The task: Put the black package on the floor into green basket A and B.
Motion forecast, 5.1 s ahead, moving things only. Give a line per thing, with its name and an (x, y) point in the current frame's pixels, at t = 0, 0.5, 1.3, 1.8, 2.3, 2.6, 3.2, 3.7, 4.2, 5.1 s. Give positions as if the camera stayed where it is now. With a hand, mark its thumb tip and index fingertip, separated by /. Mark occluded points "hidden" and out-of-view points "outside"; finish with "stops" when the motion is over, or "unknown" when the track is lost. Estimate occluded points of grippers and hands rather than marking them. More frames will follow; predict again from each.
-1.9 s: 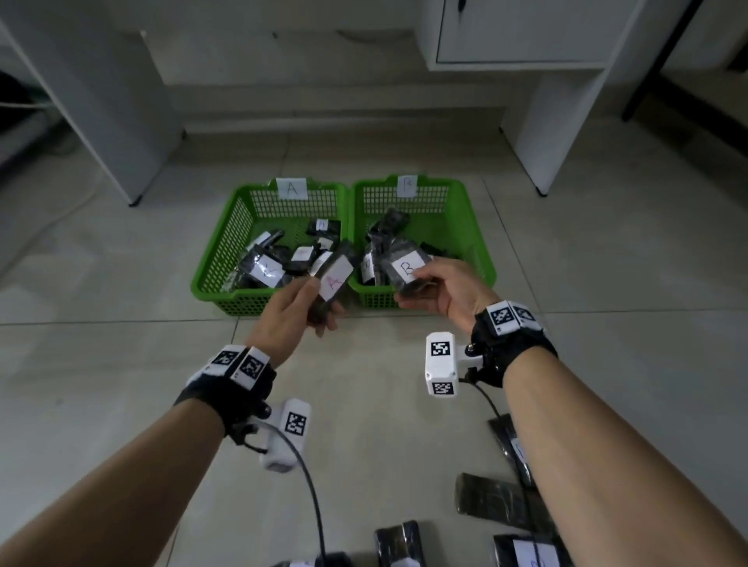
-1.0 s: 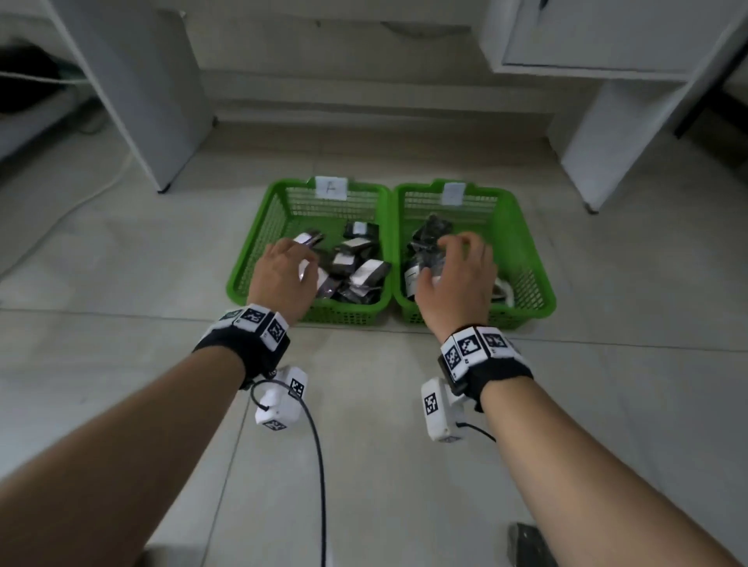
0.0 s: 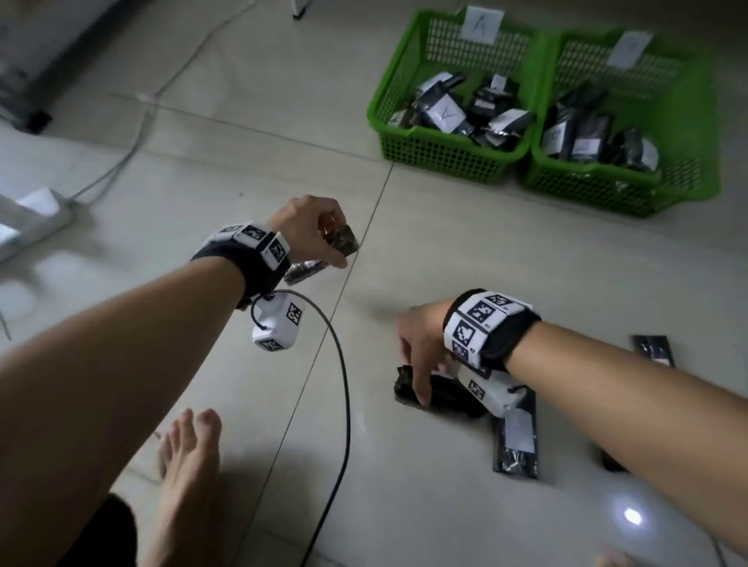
large black package with A label: (324, 254) (389, 165) (508, 71) (502, 58) (466, 95) (448, 113) stops
long black package with B label: (438, 394) (477, 199) (562, 139) (604, 136) (593, 131) (613, 126) (640, 122) stops
small black package with A label: (654, 351) (654, 351) (654, 351) (654, 351) (654, 351) (654, 351) (654, 351) (660, 376) (648, 234) hidden
small black package with A label: hidden hidden hidden hidden hidden hidden hidden (710, 411) (693, 296) (479, 108)
left hand: (345, 266)/(340, 234) (406, 127)/(394, 154) (502, 94)/(499, 48) (505, 72)/(505, 43) (499, 90)/(466, 85) (534, 77)/(503, 82) (650, 347)/(659, 348) (635, 370)/(668, 354) (625, 252)/(634, 217) (428, 106)/(417, 107)
right hand: (423, 406)/(431, 375) (491, 152)/(490, 183) (565, 129)/(610, 85) (604, 122)/(633, 100) (594, 109)/(615, 97) (620, 116)/(645, 101) (741, 385)/(743, 365) (716, 453)/(746, 423) (686, 323)/(737, 295) (478, 108)/(492, 112)

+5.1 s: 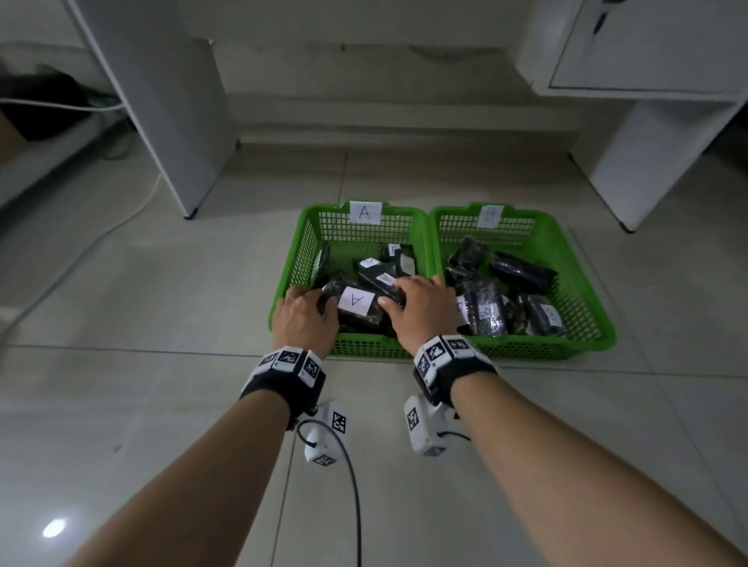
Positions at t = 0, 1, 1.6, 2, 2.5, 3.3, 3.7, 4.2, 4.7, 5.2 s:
wide flat black package with white label: outside outside outside outside outside outside outside (566, 549) (545, 382) (473, 297)
small black package with A label: (383, 278) (372, 263) stops
slim black package with A label: hidden outside (625, 457) (558, 388) (427, 290) hidden hidden hidden hidden hidden
short black package with B label: hidden outside (731, 526) (673, 446) (547, 339) (493, 312) (493, 312) (493, 312) hidden hidden
left hand: (332, 300)/(322, 299) outside (610, 463)/(626, 473) (543, 394)/(564, 396) (415, 300)/(417, 285) (405, 270)/(390, 259) outside outside/(559, 521) (515, 403)/(541, 347) (414, 299)/(434, 244)
right hand: (383, 296)/(396, 294) outside outside (649, 492)/(711, 484) (540, 367)/(563, 347) (509, 326)/(521, 300) (629, 477)/(629, 438) (585, 531)/(589, 526) (567, 419)/(571, 384) (457, 325)/(473, 319)

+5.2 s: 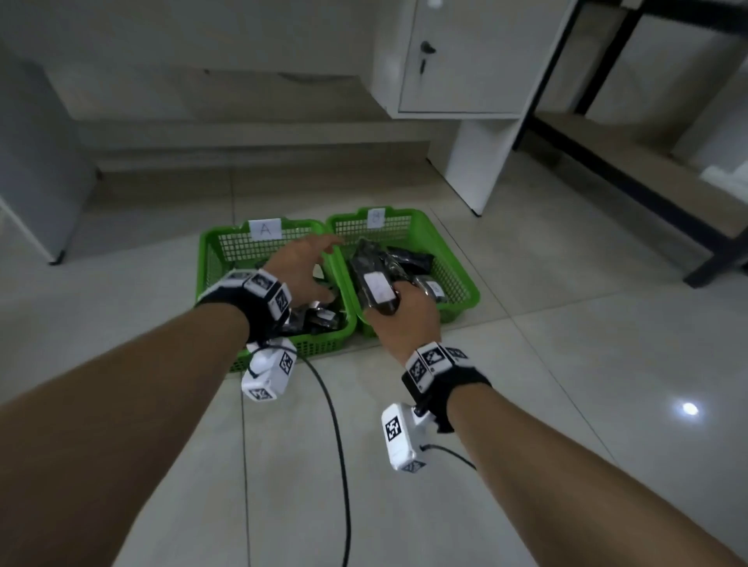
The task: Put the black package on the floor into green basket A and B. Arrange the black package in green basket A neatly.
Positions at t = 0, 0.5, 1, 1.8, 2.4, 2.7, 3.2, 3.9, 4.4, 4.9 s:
wide flat black package with white label: (376, 286) (375, 260) (375, 263) (375, 267) (375, 267) (375, 267) (375, 267) (375, 267) (375, 267) hidden
small black package with A label: hidden hidden hidden (255, 236) (247, 242) (256, 227) (262, 208) (248, 221) (230, 235) (232, 232)
left hand: (331, 298)/(338, 249) (275, 292)/(280, 284) (293, 262)/(289, 271) (230, 262)/(230, 263) (253, 272)/(252, 271) (253, 262)/(250, 258) (259, 238)/(260, 229) (213, 264)/(219, 244) (213, 264)/(222, 250) (251, 289)/(244, 277)
right hand: (369, 310)/(380, 304) (375, 276)/(382, 264) (337, 240)/(345, 251) (268, 271)/(276, 269) (257, 281)/(266, 281) (268, 273)/(264, 265) (276, 231)/(275, 227) (270, 250)/(267, 241) (260, 252)/(259, 251) (282, 274)/(279, 263)

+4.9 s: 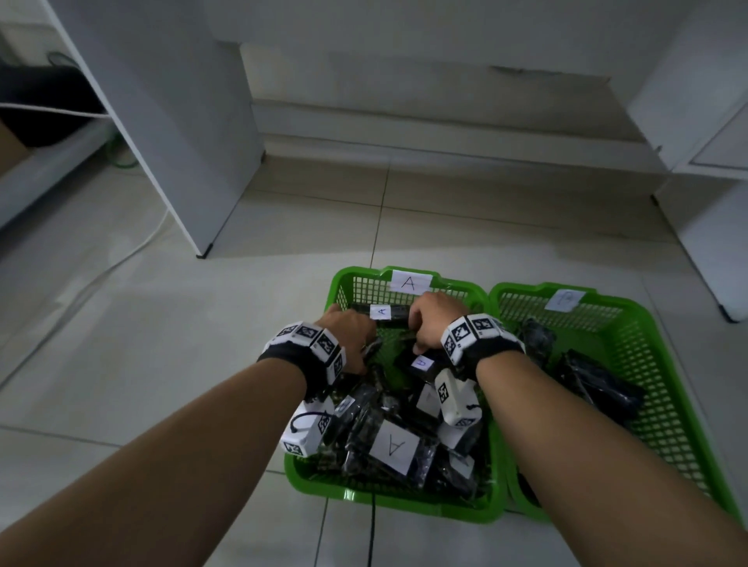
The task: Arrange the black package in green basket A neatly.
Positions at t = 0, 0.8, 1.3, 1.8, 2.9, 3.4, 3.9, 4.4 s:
slim black package with A label: hidden (385, 313) (379, 344) hidden (373, 331) hidden hidden hidden
shiny black package with A label: (369, 350) (339, 294) (323, 309) (324, 309) (335, 299) (392, 308) (389, 325) (390, 321)
left hand: (371, 366)/(366, 341) (323, 277)/(332, 287) (312, 291)/(315, 303) (314, 288)/(316, 295) (337, 280)/(336, 274) (402, 339)/(395, 305) (378, 355)/(387, 306) (381, 343)/(378, 313)
right hand: (412, 353)/(412, 333) (392, 306)/(387, 305) (386, 342)/(376, 325) (385, 326)/(374, 318) (396, 330)/(405, 316) (442, 334)/(447, 328) (434, 354)/(453, 338) (446, 360)/(425, 343)

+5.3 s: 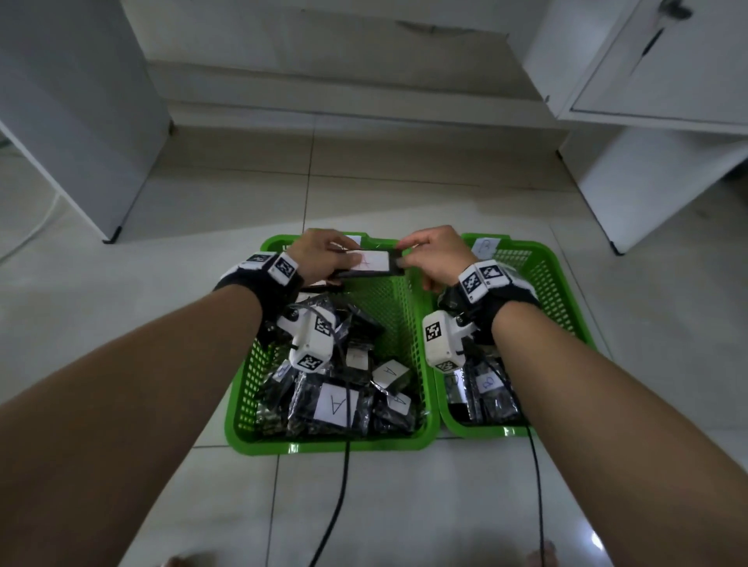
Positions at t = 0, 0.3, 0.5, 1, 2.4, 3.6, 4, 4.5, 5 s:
black package with red A label: (368, 262) (357, 297) (387, 283) (395, 282) (375, 261) (311, 275) (358, 267) (353, 273) (348, 280)
small black package with A label: (354, 310) (354, 310) (354, 310) (354, 310) (354, 310) (362, 302) (376, 234) (357, 266) (363, 234)
left hand: (358, 262)/(354, 255) (352, 281)/(349, 271) (368, 305)/(349, 274) (313, 343)/(339, 344) (338, 281)/(337, 284) (321, 278)/(321, 275) (349, 275)/(351, 272) (319, 308)/(315, 295) (309, 283)/(309, 279)
right hand: (396, 267)/(394, 256) (366, 305)/(365, 282) (392, 294)/(401, 292) (394, 292)/(403, 294) (387, 285)/(402, 276) (384, 308)/(379, 301) (343, 251)/(369, 276) (355, 303)/(374, 291) (346, 256)/(369, 266)

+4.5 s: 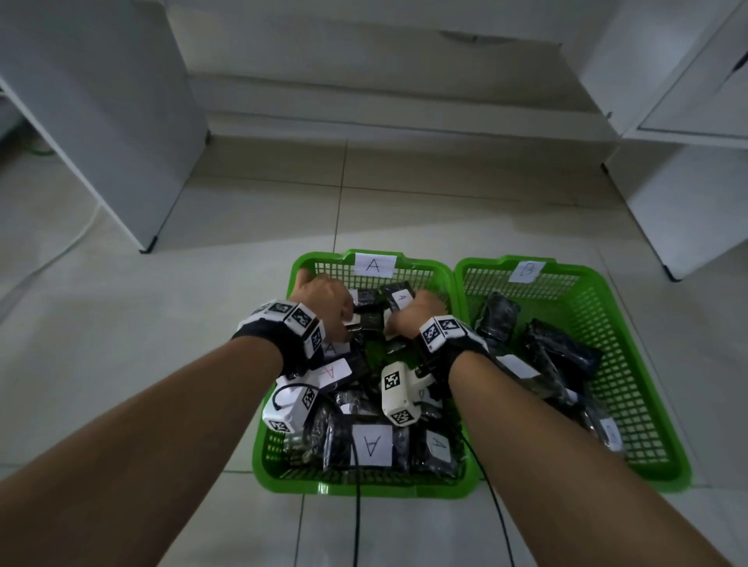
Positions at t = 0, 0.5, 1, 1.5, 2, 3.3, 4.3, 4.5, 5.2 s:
small black package with A label: (400, 297) (420, 270) (422, 270) (330, 249) (373, 284) hidden hidden hidden (352, 299)
left hand: (352, 331)/(348, 317) (342, 305)/(342, 300) (327, 313)/(331, 298) (316, 253)/(326, 248) (334, 311)/(339, 299) (394, 354)/(390, 316) (389, 353)/(402, 307) (394, 354)/(406, 304) (331, 364)/(345, 297)
right hand: (388, 327)/(408, 314) (383, 279)/(406, 289) (429, 279)/(429, 286) (380, 313)/(381, 295) (372, 299)/(377, 294) (429, 300)/(426, 301) (431, 308)/(426, 300) (421, 314)/(418, 317) (359, 344)/(372, 307)

